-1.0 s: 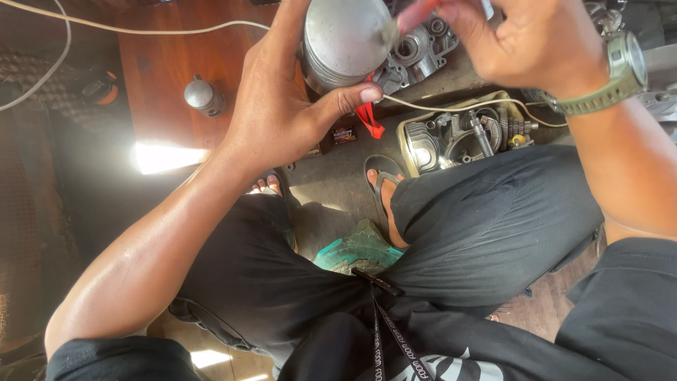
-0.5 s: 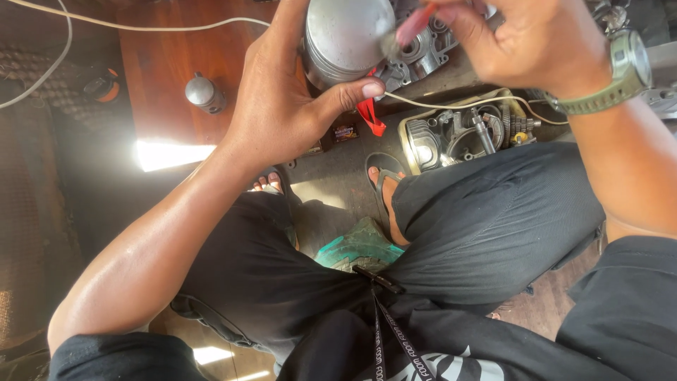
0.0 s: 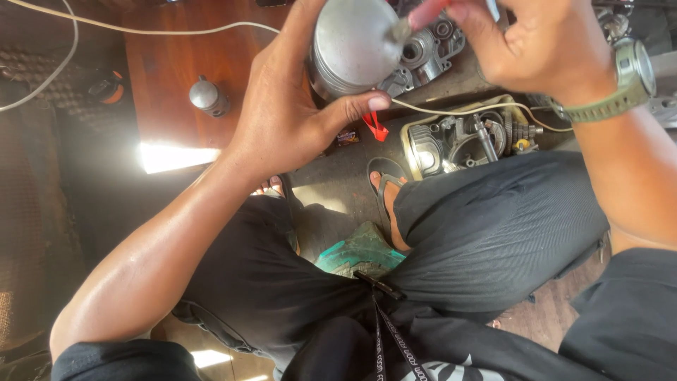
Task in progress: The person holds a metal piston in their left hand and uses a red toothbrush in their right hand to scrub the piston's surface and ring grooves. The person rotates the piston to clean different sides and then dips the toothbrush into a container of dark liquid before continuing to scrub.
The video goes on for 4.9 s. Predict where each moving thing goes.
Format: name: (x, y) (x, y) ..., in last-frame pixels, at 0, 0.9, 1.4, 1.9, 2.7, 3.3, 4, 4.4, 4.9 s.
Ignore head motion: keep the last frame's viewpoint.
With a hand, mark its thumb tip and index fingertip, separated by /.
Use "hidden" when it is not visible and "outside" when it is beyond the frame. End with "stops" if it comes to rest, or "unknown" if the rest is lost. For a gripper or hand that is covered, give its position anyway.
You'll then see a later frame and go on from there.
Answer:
large silver metal piston: (354, 47) (353, 50) (355, 54) (370, 52) (372, 58) (374, 58) (376, 62) (372, 54) (369, 53)
red toothbrush: (427, 12) (417, 12) (412, 30) outside (431, 1) (432, 11) outside outside (429, 16)
left hand: (389, 108)/outside (381, 110)/outside (392, 106)/outside (406, 116)/outside (402, 115)/(383, 6) (402, 117)/(384, 8) (402, 122)/(385, 10) (403, 116)/(381, 5) (403, 114)/(380, 1)
right hand: (448, 4)/(427, 17) (436, 8)/outside (439, 10)/(423, 16) outside outside outside/(444, 2) outside outside outside/(431, 2)

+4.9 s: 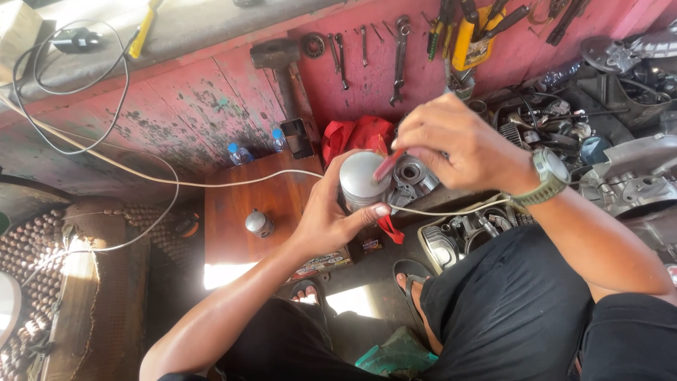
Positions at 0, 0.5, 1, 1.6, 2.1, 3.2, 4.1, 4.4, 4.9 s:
large silver metal piston: (364, 180) (360, 177) (356, 178) (358, 180) (363, 181) (363, 185) (375, 193) (374, 192) (367, 185)
red toothbrush: (395, 158) (399, 142) (392, 160) (389, 160) (391, 146) (384, 157) (392, 158) (392, 176) (399, 151)
left hand: (391, 214)/(367, 151) (387, 209)/(364, 149) (387, 209)/(360, 147) (387, 212)/(361, 148) (385, 212)/(366, 155) (385, 217)/(367, 159) (393, 228)/(377, 162) (383, 220)/(374, 163) (383, 212)/(367, 156)
right hand: (407, 147)/(394, 150) (413, 133)/(403, 132) (404, 150)/(389, 152) (400, 152)/(387, 154) (412, 143)/(397, 137) (411, 145)/(392, 144) (408, 144)/(394, 147) (407, 154)/(388, 160) (414, 132)/(400, 135)

